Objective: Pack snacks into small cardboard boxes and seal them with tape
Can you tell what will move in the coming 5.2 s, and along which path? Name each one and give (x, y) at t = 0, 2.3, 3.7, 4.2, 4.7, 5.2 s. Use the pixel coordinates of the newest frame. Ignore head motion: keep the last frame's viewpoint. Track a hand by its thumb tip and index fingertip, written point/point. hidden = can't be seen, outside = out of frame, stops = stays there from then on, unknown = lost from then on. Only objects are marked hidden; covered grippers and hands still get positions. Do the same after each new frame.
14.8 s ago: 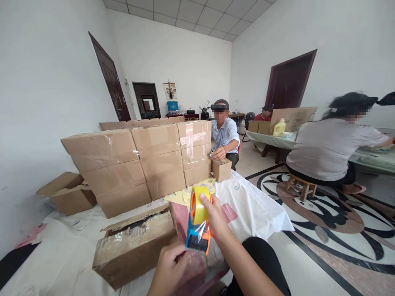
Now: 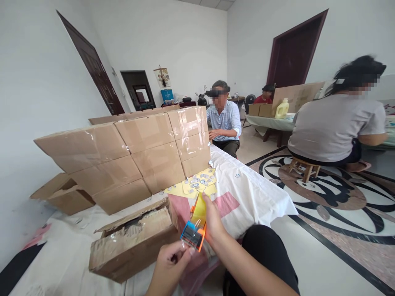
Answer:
orange and blue tape dispenser with yellow roll: hidden (200, 212) (187, 220) stops
small cardboard box with torn top: (133, 242) (133, 242) (133, 242) (133, 242) (136, 236) (140, 235)
strip of clear tape: hidden hidden (131, 280) (127, 236) (145, 214) (145, 218)
left hand: (192, 247)/(187, 264) (151, 248)/(163, 230) (134, 277)/(145, 275) (119, 247)/(128, 251) (132, 241)/(132, 225) (139, 241)/(139, 230)

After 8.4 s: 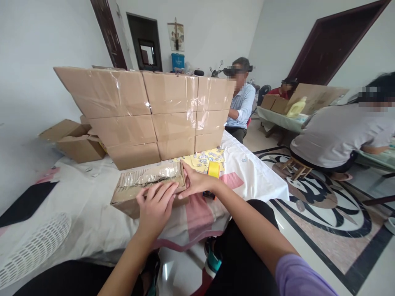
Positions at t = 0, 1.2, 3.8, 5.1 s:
small cardboard box with torn top: (149, 186) hidden (229, 133) (229, 133)
small cardboard box with notched flaps: (75, 141) hidden (107, 232) hidden
left hand: (173, 193)/(176, 184) (184, 199)/(186, 192) unknown

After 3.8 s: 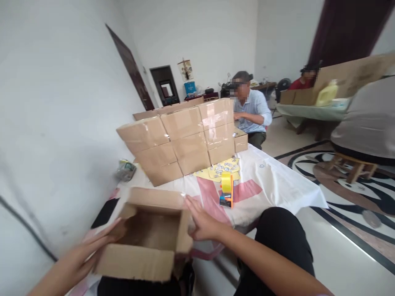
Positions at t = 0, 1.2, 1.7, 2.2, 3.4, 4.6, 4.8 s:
small cardboard box with notched flaps: (148, 234) hidden hidden (167, 194) (167, 198) (177, 199) (177, 197)
green and clear snack bag: (125, 171) hidden (120, 175) (142, 173) (176, 200) hidden hidden

